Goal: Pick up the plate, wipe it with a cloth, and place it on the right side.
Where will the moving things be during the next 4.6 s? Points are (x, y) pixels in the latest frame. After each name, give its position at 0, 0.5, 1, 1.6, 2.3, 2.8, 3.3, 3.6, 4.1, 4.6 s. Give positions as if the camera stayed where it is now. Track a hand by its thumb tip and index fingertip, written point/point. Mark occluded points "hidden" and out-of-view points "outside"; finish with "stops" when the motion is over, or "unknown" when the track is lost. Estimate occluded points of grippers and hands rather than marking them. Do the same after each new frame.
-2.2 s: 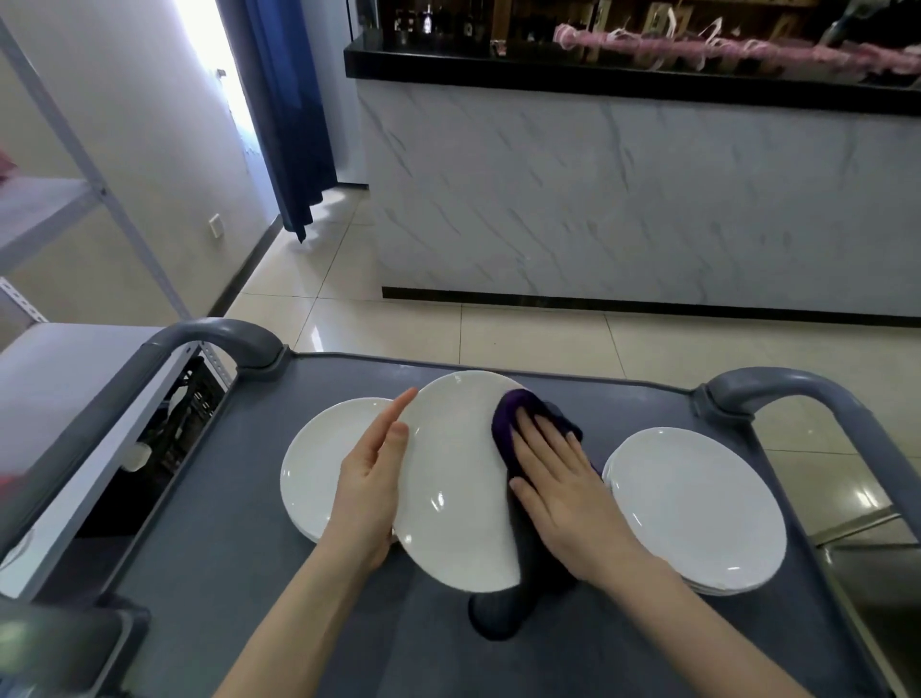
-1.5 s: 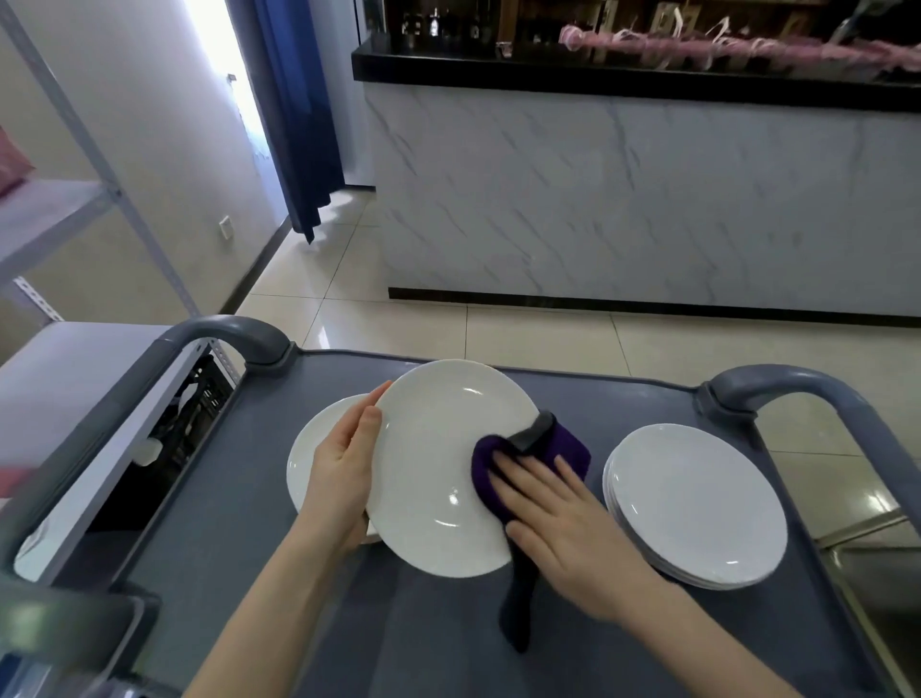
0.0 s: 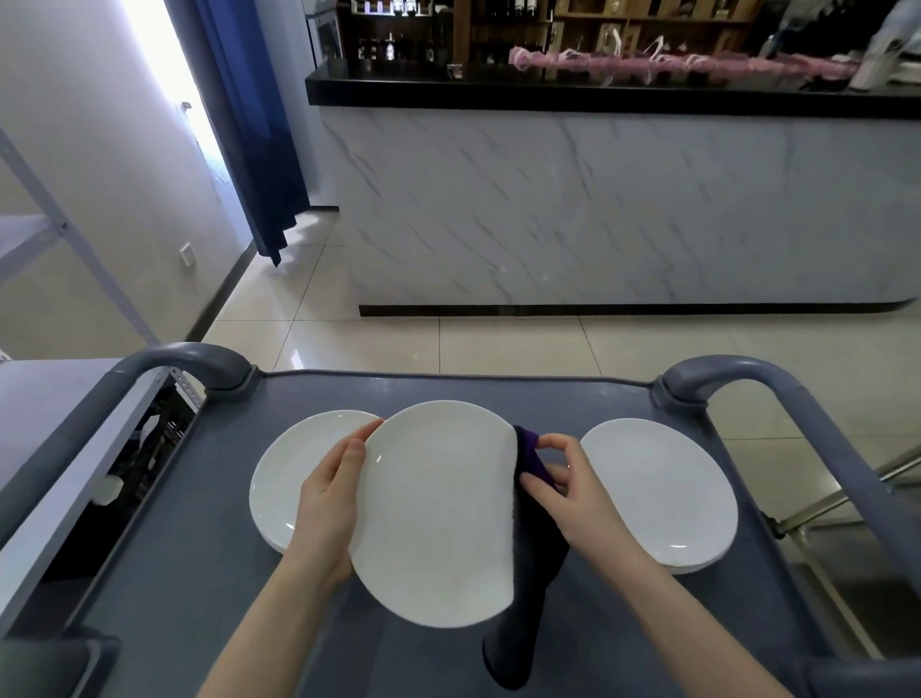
white round plate: (443, 514) (461, 546) (447, 493) (458, 462) (450, 525) (448, 496) (461, 469) (458, 475) (439, 529) (448, 498)
purple and gray cloth: (532, 540) (533, 511) (538, 528) (521, 506) (526, 500) (530, 526) (518, 513) (525, 529) (515, 506) (527, 533)
left hand: (356, 439)/(383, 422) (395, 446)/(427, 434) (356, 438)/(380, 417) (399, 452)/(395, 427) (420, 458)/(434, 434) (401, 444)/(404, 416) (401, 453)/(384, 422) (408, 449)/(400, 424) (414, 462)/(426, 438) (399, 453)/(401, 432)
right hand: (520, 476)/(528, 445) (478, 441)/(474, 427) (516, 478)/(516, 444) (533, 434)/(530, 416) (481, 438)/(474, 419) (514, 473)/(516, 444) (533, 447)/(533, 433) (528, 465)/(530, 442) (476, 450)/(471, 428) (514, 479)/(518, 450)

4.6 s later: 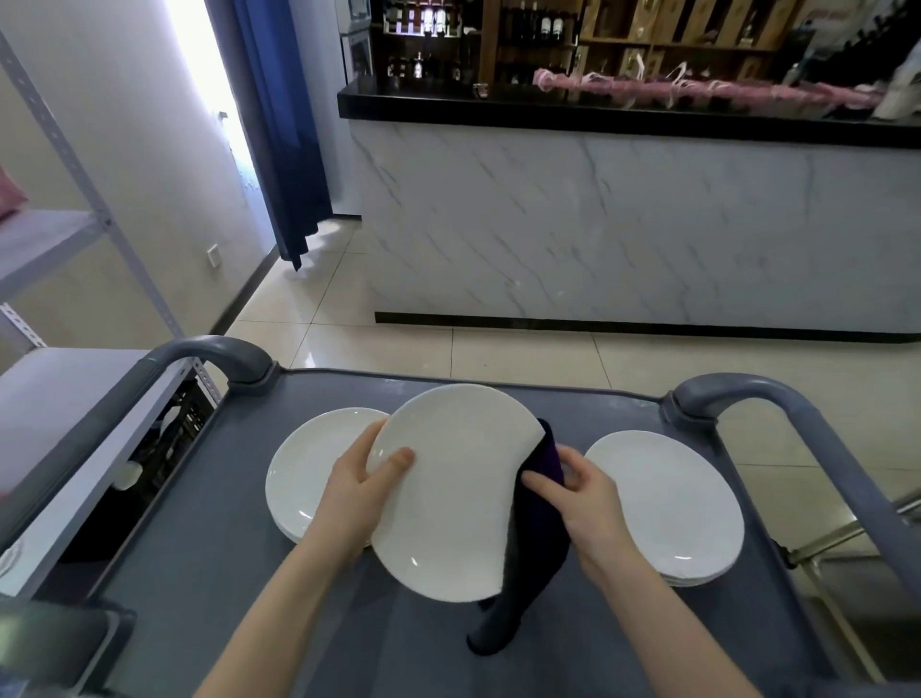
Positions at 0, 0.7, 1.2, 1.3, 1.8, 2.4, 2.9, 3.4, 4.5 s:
white round plate: (458, 492) (463, 460) (462, 527) (454, 507) (460, 509) (475, 460) (454, 502) (458, 479) (461, 523)
purple and gray cloth: (532, 533) (509, 522) (537, 507) (542, 516) (548, 512) (516, 523) (535, 492) (537, 514) (537, 499)
left hand: (413, 445)/(416, 425) (409, 439)/(384, 402) (441, 459)/(453, 416) (423, 447)/(424, 405) (443, 441)/(452, 402) (416, 435)/(406, 407) (433, 433)/(446, 406) (417, 420)/(422, 391) (451, 443)/(466, 424)
right hand: (522, 479)/(528, 452) (526, 472)/(529, 455) (487, 446)/(486, 424) (506, 450)/(506, 427) (511, 449)/(511, 420) (536, 464)/(535, 450) (497, 429)/(493, 412) (524, 459)/(523, 433) (485, 442)/(481, 424)

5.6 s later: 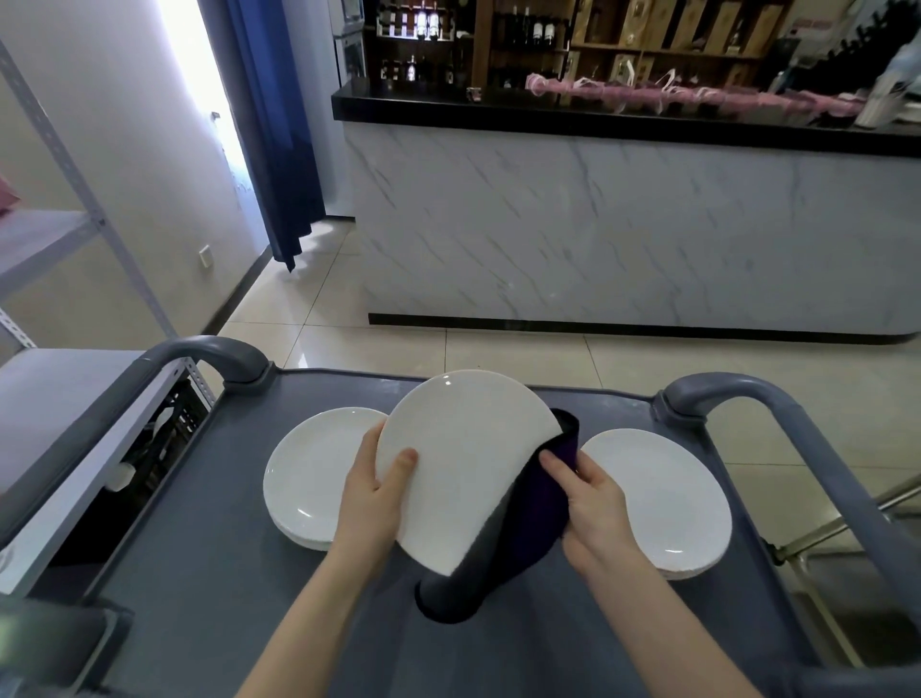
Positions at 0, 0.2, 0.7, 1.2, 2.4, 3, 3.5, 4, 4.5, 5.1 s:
white round plate: (469, 474) (468, 510) (446, 485) (474, 466) (424, 469) (405, 465) (417, 473) (404, 463) (408, 486) (375, 456)
purple and gray cloth: (518, 524) (546, 519) (529, 542) (546, 505) (462, 505) (473, 508) (482, 500) (451, 506) (488, 495) (471, 533)
left hand: (413, 443)/(409, 421) (431, 448)/(441, 428) (390, 435)/(398, 417) (421, 426)/(429, 424) (379, 429)/(378, 400) (334, 424)/(348, 413) (354, 429)/(366, 421) (336, 424)/(346, 412) (356, 428)/(361, 422) (308, 417)/(309, 408)
right hand: (537, 458)/(535, 445) (521, 446)/(521, 423) (518, 479)/(513, 455) (537, 438)/(533, 412) (431, 544)/(414, 487) (445, 533)/(429, 483) (440, 443)/(435, 400) (399, 525)/(380, 474) (440, 436)/(427, 396) (445, 518)/(433, 467)

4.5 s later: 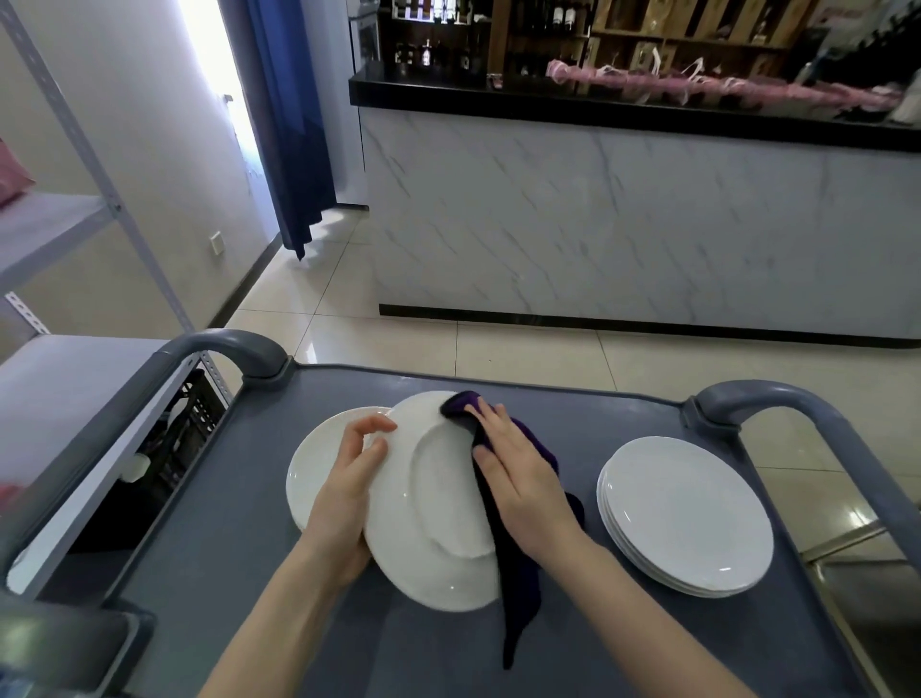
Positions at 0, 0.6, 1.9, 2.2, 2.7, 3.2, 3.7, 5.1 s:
white round plate: (446, 499) (408, 464) (521, 424) (580, 439) (673, 491) (693, 507) stops
purple and gray cloth: (518, 504) (499, 542) (518, 549) stops
white round plate: (325, 466) (325, 466) (325, 466) (325, 466) (325, 466) (325, 466) (325, 466) (320, 448)
left hand: (391, 436)/(397, 431) (338, 422)/(341, 413) (451, 397)/(456, 371) (491, 433)/(498, 414) (585, 472)/(599, 457) (611, 480)/(624, 469) (619, 478)/(624, 468) (292, 495)/(304, 457)
right hand: (477, 446)/(466, 404) (482, 532)/(470, 479) (592, 414)/(582, 410) (657, 459)/(647, 463) (755, 514)/(748, 490) (774, 534)/(758, 525) (766, 527)/(771, 505) (431, 491)/(432, 457)

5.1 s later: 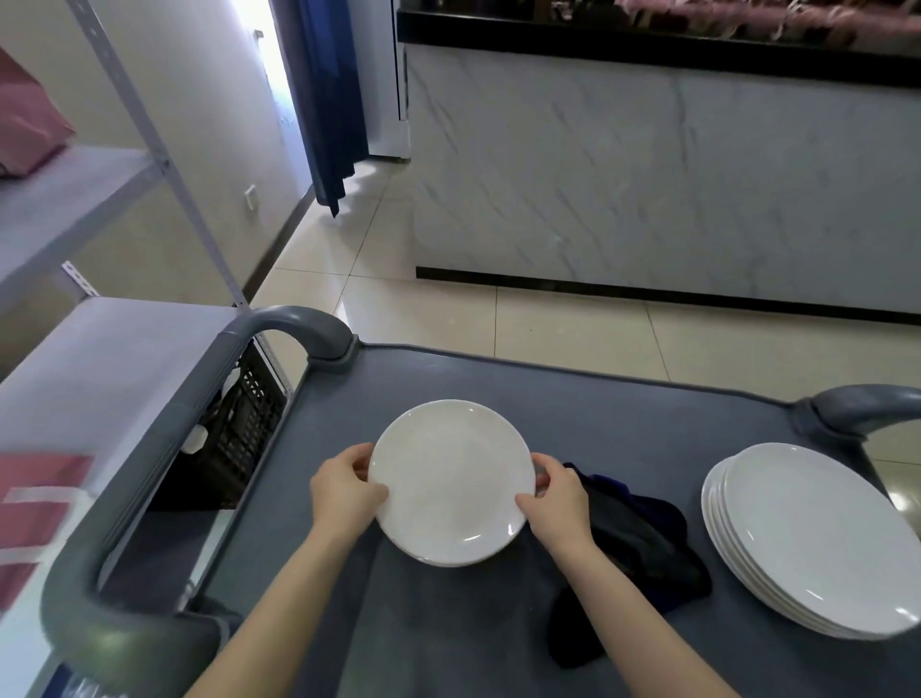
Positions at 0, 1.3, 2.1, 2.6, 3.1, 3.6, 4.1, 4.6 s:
purple and gray cloth: (626, 558) (604, 563) (695, 531) (687, 558) (671, 513) (651, 519) (640, 515) (664, 523)
white round plate: (450, 481) (504, 435) (552, 447) (626, 445) (625, 476) (596, 474) (552, 403) (616, 504)
left hand: (376, 497)/(385, 454) (436, 431)/(435, 396) (476, 433)/(486, 399) (534, 420)/(557, 396) (540, 432)/(566, 403) (518, 430)/(542, 398) (531, 425)/(555, 395) (542, 433)/(572, 402)
right hand: (525, 499)/(523, 459) (601, 505)/(605, 466) (730, 452)/(728, 456) (644, 567)/(605, 498) (618, 458)/(616, 390) (624, 532)/(606, 461) (558, 539)/(537, 468) (626, 468)/(625, 406)

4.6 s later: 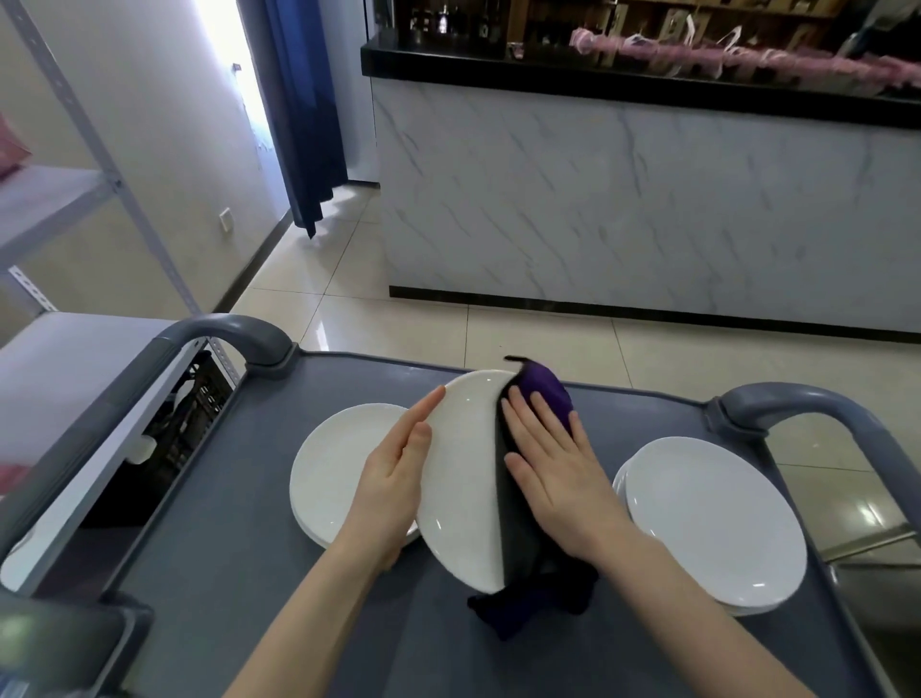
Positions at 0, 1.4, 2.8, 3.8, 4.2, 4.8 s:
purple and gray cloth: (537, 501) (514, 522) (574, 532) (585, 550) (589, 559) (576, 560)
white round plate: (486, 481) (461, 476) (496, 542) (490, 539) (488, 540) (510, 481)
left hand: (423, 418)/(445, 388) (387, 412)/(405, 388) (472, 459)/(494, 432) (483, 439)/(499, 424) (492, 444)/(500, 434) (445, 450)/(447, 437)
right hand: (509, 452)/(507, 395) (514, 554)/(487, 497) (548, 469)/(552, 455) (552, 456)/(539, 416) (545, 467)/(544, 457) (591, 481)/(586, 467)

